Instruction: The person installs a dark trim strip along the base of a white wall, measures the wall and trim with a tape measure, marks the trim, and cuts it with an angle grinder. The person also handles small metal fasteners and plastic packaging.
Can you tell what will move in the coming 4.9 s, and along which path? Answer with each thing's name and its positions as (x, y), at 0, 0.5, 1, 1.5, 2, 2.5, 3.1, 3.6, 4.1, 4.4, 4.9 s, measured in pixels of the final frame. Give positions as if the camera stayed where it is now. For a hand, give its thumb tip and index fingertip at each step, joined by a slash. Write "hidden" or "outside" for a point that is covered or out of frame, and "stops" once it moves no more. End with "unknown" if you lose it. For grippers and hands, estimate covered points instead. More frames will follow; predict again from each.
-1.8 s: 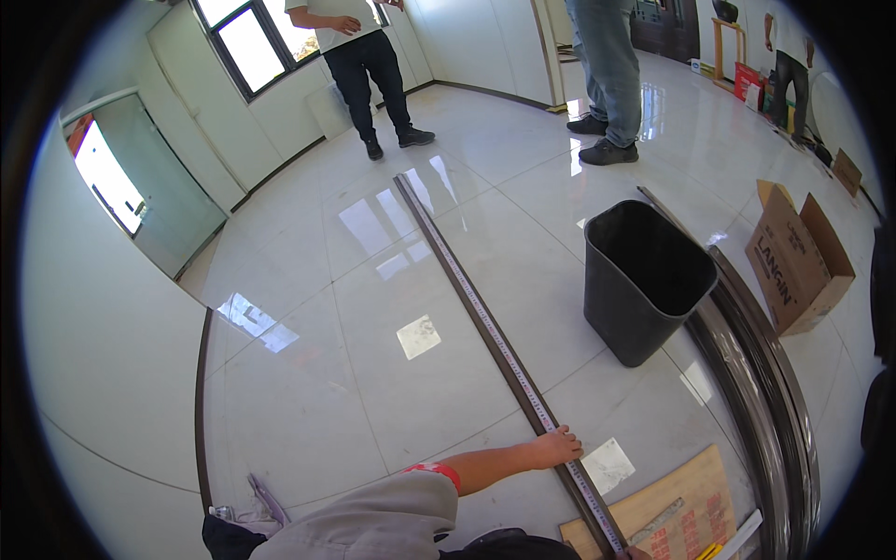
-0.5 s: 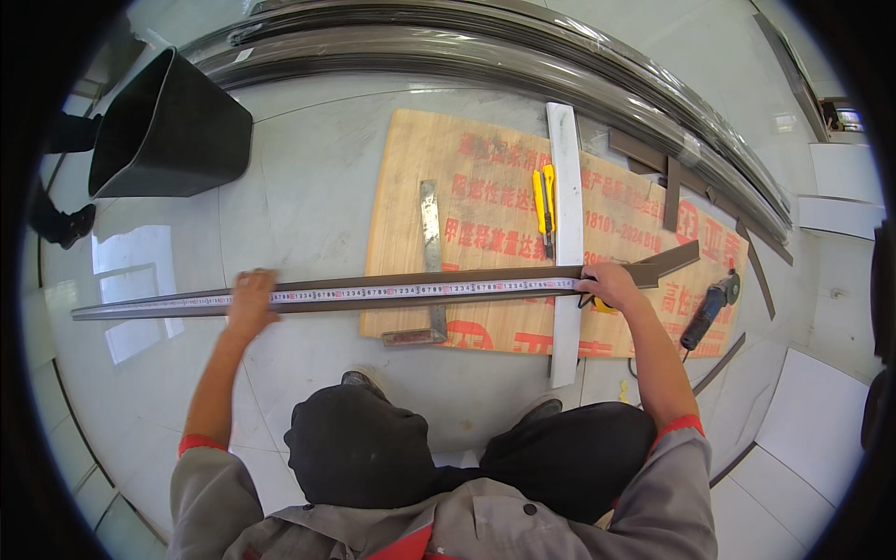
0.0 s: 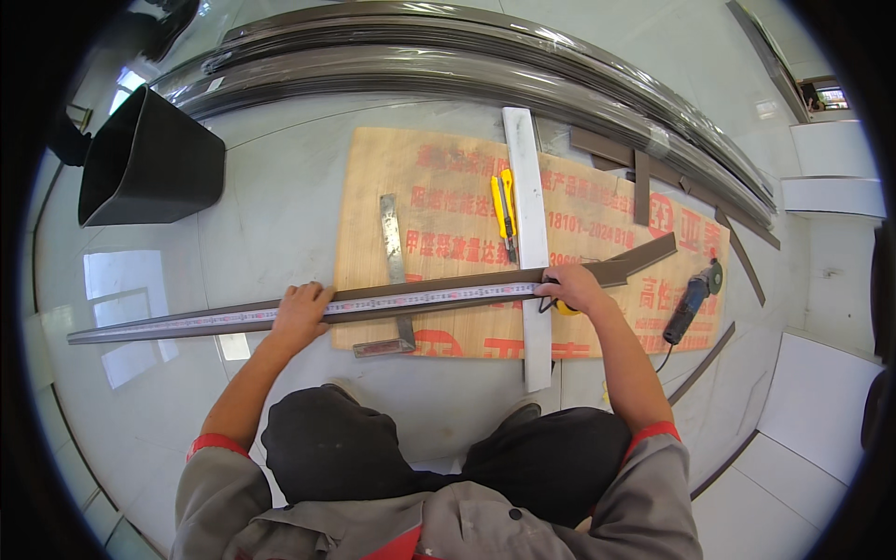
long dark trim strip: (329, 307) (329, 310) (353, 308) (297, 318) (265, 337) (330, 313) stops
left hand: (323, 325)/(331, 292) (268, 334)/(269, 302) (467, 348)/(494, 313) (517, 347)/(540, 298) (524, 340)/(534, 308) (516, 342)/(538, 307) (520, 346)/(538, 308) (518, 345)/(539, 311) (515, 343)/(538, 311) (517, 341)/(538, 311) (524, 337)/(540, 312)
right hand: (539, 291)/(551, 286) (554, 291)/(568, 284) (549, 293)/(561, 282) (547, 298)/(544, 279) (543, 529)/(523, 518) (540, 541)/(531, 541) (496, 542)/(481, 540) (503, 531)/(486, 529) (499, 540)/(478, 540) (512, 539)/(475, 536) (535, 554)/outside

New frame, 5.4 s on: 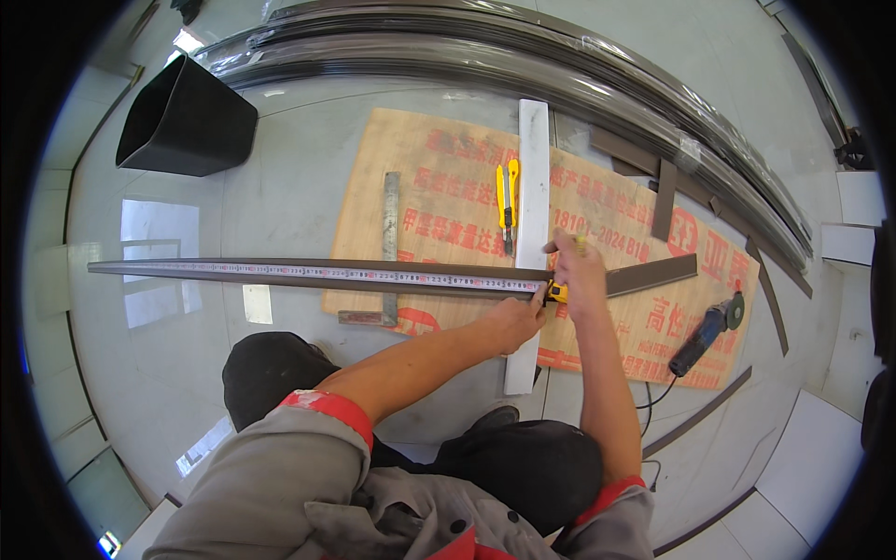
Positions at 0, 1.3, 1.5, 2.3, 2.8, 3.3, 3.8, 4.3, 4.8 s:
long dark trim strip: (326, 273) (329, 276) (328, 275) (329, 276) (191, 277) stops
yellow tape measure: (559, 293) (559, 293) (559, 293) (557, 290) (572, 288) (358, 307) (221, 298) (225, 273) (280, 236)
small green pencil: (577, 244) (518, 264) (518, 263) (571, 263) (495, 252) (389, 239) (276, 231) (400, 244) (516, 261)
left hand: (513, 333)/(535, 311) (510, 335)/(529, 314) (510, 334)/(528, 314) (508, 337)/(532, 312) (400, 297)/(387, 277) (260, 249)/(284, 238) (251, 253)/(291, 237) (283, 250)/(298, 245) (276, 223)/(292, 220)
right hand: (560, 233)/(550, 253) (511, 269)/(510, 270) (511, 269)/(511, 271) (548, 290)/(555, 270) (572, 288)/(574, 269) (395, 299)/(401, 273) (273, 294)/(279, 253) (277, 268)/(294, 237) (489, 241)/(511, 224)

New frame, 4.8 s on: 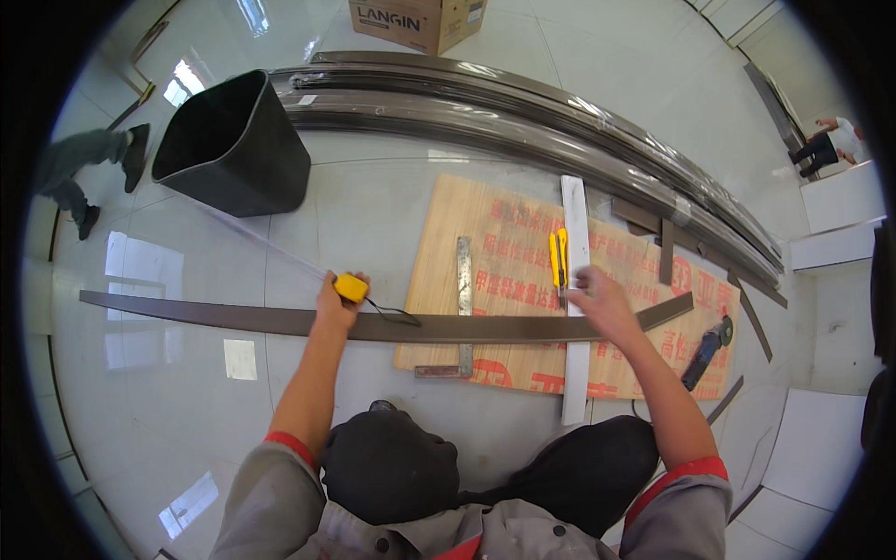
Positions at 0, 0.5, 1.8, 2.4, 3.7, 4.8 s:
long dark trim strip: (336, 325) (396, 326) (438, 309) (463, 310) (424, 314) (417, 315)
yellow tape measure: (351, 287) (340, 225) stops
small green pencil: (580, 309) (629, 317) hidden (661, 320) (630, 329) (634, 329)
metal try square: (465, 305) (465, 305) (552, 275) (571, 280) (549, 277) (551, 277)
left hand: (329, 274)/(346, 272) (412, 339)/(403, 321) (530, 334)/(539, 323) (563, 341)/(568, 326) (541, 344)/(545, 329) (544, 339)/(558, 313)
right hand: (569, 294)/(579, 280) (607, 339)/(614, 325) (546, 389)/(559, 379) (637, 325)/(649, 317) (617, 321)/(618, 325) (630, 326)/(628, 319)

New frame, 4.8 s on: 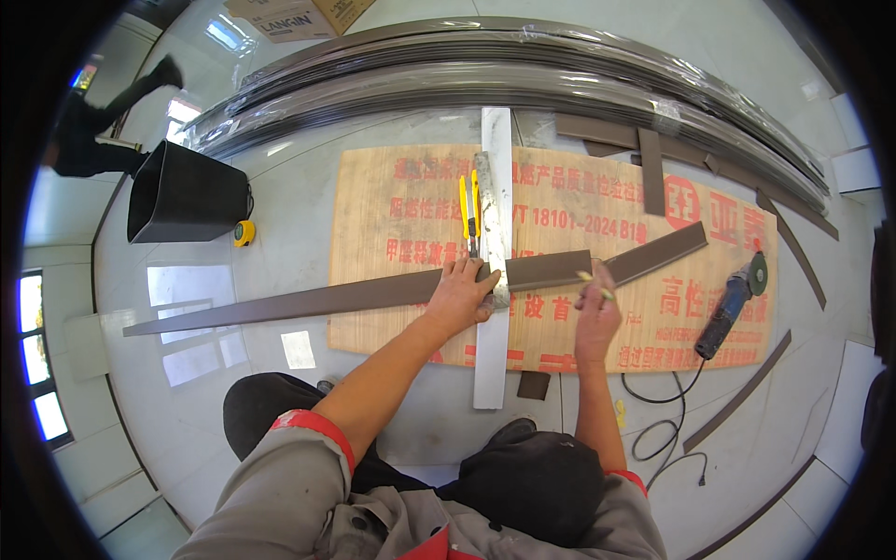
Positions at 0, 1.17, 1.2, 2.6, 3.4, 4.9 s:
long dark trim strip: (364, 294) (349, 292) (350, 293) (369, 306) (390, 333) (349, 335)
small green pencil: (599, 286) (521, 326) (526, 332) outside hidden hidden
metal try square: (490, 231) (492, 231) (491, 230) (431, 196) stops
blue angle grinder: (729, 307) (729, 307) (729, 307) (729, 307) (729, 307) (667, 379)
left hand: (485, 306)/(498, 274) (487, 309)/(500, 274) (487, 309)/(500, 274) (434, 303)/(446, 269) (442, 330)/(461, 305) (563, 418)/(589, 354)
right hand: (589, 282)/(591, 271) (518, 322)/(522, 316) (519, 332)/(524, 326) outside (710, 266)/(735, 255) (649, 375)/(648, 356)

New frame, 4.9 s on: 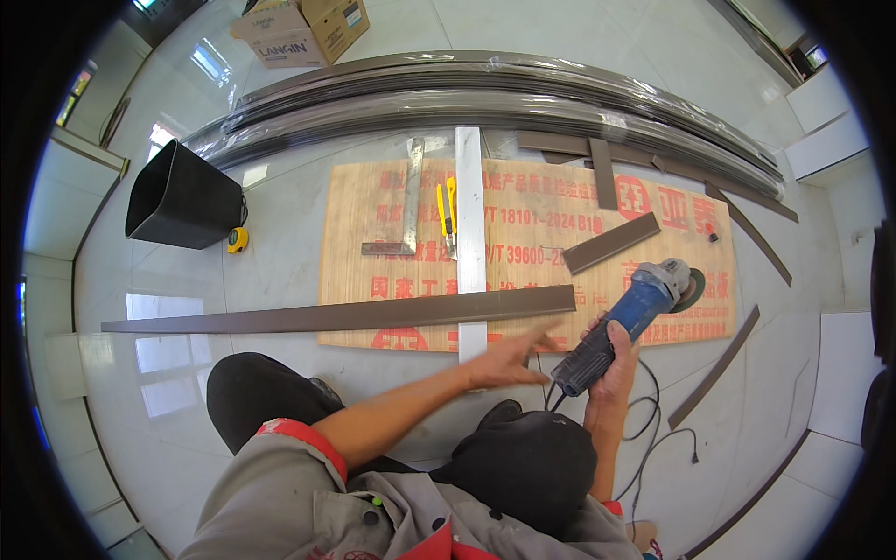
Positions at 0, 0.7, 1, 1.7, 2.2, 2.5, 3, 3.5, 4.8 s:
long dark trim strip: (343, 316) (363, 289) stops
blue angle grinder: (630, 319) (494, 286) (485, 285) (486, 286) (485, 287) (486, 288) (486, 291) (486, 296) (488, 311)
left hand: (544, 382)/(559, 322) (447, 304)/(454, 266) (445, 304)/(452, 268) unknown
right hand: (615, 324)/(612, 313) (477, 306)/(488, 292) (468, 308)/(478, 294) (469, 306)/(478, 299) (469, 308)/(478, 301) (470, 309)/(478, 303) (470, 315)/(479, 303) (471, 320)/(480, 310) (474, 337)/(484, 327)

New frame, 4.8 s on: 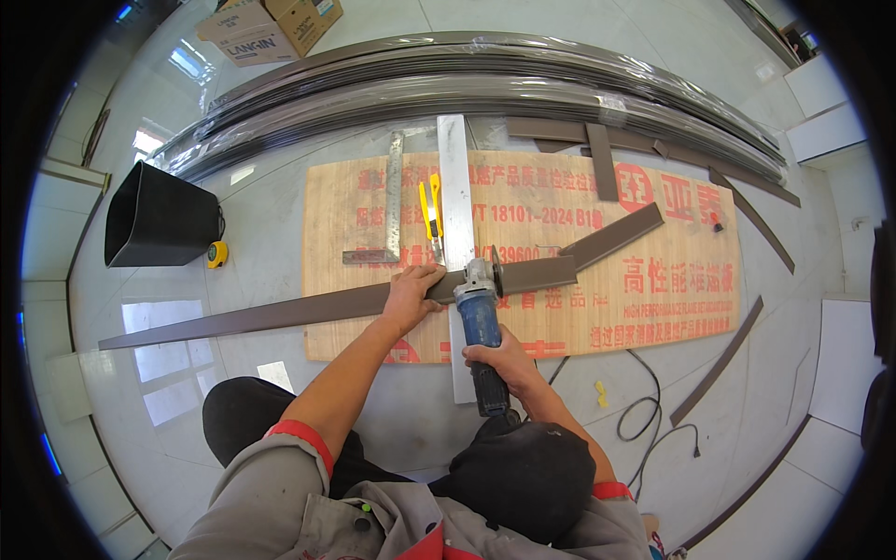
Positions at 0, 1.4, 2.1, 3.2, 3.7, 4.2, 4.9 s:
long dark trim strip: (343, 304) (348, 323) (348, 323) (280, 311) (245, 314) (260, 324) (311, 341)
yellow tape measure: (217, 253) (217, 253) (217, 253) (217, 253) (217, 253) (217, 253) (257, 263)
blue angle grinder: (480, 328) (605, 311) (620, 320) (672, 270) (671, 277) stops
left hand: (437, 310)/(444, 271) (548, 385)/(581, 350) (569, 400)/(605, 367) (307, 322)/(302, 295) (326, 323)/(324, 307) (309, 273)/(300, 262) (268, 269)/(267, 266)
right hand: (467, 350)/(477, 336) (600, 314)/(587, 313) (613, 328)/(600, 328) (630, 304)/(649, 292) (509, 335)/(513, 307) (464, 347)/(470, 340) (514, 378)/(507, 371)

